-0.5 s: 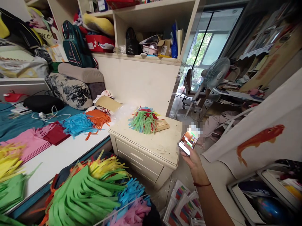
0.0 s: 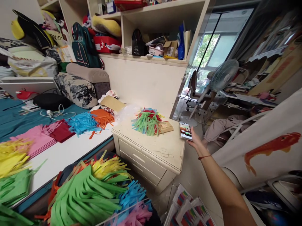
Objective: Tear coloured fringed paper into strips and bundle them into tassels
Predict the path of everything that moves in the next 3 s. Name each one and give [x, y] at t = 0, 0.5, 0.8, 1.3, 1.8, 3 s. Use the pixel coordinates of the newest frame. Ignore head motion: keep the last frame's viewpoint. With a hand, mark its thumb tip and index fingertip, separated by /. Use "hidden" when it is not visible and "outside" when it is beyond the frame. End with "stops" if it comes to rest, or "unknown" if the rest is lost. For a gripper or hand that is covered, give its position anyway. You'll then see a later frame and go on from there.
black smartphone: [185, 131] [181, 125] stops
white string: [115, 209] [105, 206] [119, 182] [135, 153] [142, 144] [142, 144]
right hand: [190, 127]/[187, 132] [183, 118]/[183, 122] [126, 151]/[117, 141] [124, 145]/[128, 149] [137, 135]/[138, 138] [137, 134]/[137, 137]

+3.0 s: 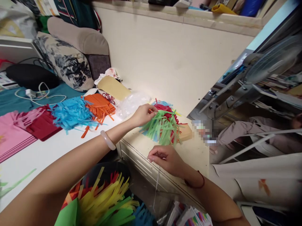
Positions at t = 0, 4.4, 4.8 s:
black smartphone: [203, 132] hidden [179, 140]
left hand: [156, 113]/[157, 113] [166, 171]/[168, 178] [182, 175]/[174, 146]

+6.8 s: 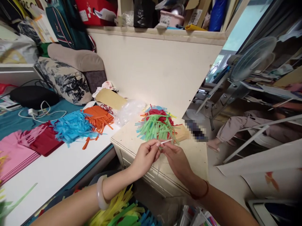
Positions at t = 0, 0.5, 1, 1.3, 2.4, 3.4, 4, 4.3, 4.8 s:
white string: [163, 144] [164, 149] [179, 158] [177, 162] [170, 158] [151, 118] [152, 120] stops
orange paper tassel: hidden hidden hidden [147, 123] [130, 122] [150, 134] [153, 136] stops
bunch of red paper tassels: [159, 116] [159, 116] [162, 125] [159, 127] [167, 130] stops
bunch of green paper tassels: [156, 129] [156, 129] [161, 148] [153, 154] stops
left hand: [162, 141]/[163, 148] [165, 127]/[167, 133] [157, 141]/[162, 137] [146, 118]/[151, 118] [147, 124]/[146, 125] [150, 120]/[149, 119] [152, 122]/[150, 121] [152, 123]/[150, 123] [156, 124]/[151, 124]
right hand: [163, 145]/[158, 143] [179, 127]/[176, 129] [174, 129]/[173, 131] [166, 136]/[165, 138] [157, 128]/[159, 130] [154, 120]/[154, 124] [155, 121]/[155, 124] [155, 121]/[154, 124] [157, 119]/[156, 121]

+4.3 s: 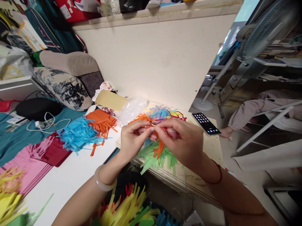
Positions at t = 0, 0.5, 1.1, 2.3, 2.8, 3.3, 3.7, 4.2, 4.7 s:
white string: [154, 126] [156, 126] [157, 126] [175, 141] [232, 137] outside [199, 169] [203, 158] [204, 162]
orange paper tassel: [159, 146] [160, 146] [160, 147] [157, 139] [127, 187] [157, 220] hidden hidden hidden
bunch of red paper tassels: [172, 131] [172, 131] [172, 131] [172, 131] [172, 131] [172, 131] [172, 131] [184, 128] [164, 121]
left hand: [156, 127]/[153, 127] [160, 129]/[155, 129] [158, 129]/[154, 128] [155, 128]/[162, 121] [182, 199]/[184, 189] [174, 221]/[178, 197] [159, 114]/[164, 109] [181, 124]/[181, 120] [141, 116]/[147, 117]
right hand: [158, 125]/[158, 129] [160, 124]/[160, 125] [160, 129]/[158, 128] [167, 125]/[163, 126] unknown

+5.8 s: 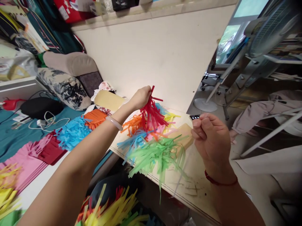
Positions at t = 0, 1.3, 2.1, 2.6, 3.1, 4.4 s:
white string: [181, 178] [177, 177] [177, 180] [169, 169] [185, 168] [183, 165]
blue paper tassel: [134, 142] [149, 150] [153, 149] [159, 157] [141, 195] [141, 195]
bunch of red paper tassels: [151, 114] [156, 120] [156, 120] [156, 120] [156, 120] [161, 131]
left hand: [151, 92]/[152, 95] [154, 144]/[155, 142] [156, 151]/[157, 147] [153, 159]/[158, 153] unknown
right hand: [199, 117]/[199, 118] [165, 139]/[168, 142] [162, 142]/[164, 141] [173, 137]/[175, 143] [255, 129]/[235, 136] [174, 127]/[174, 130]

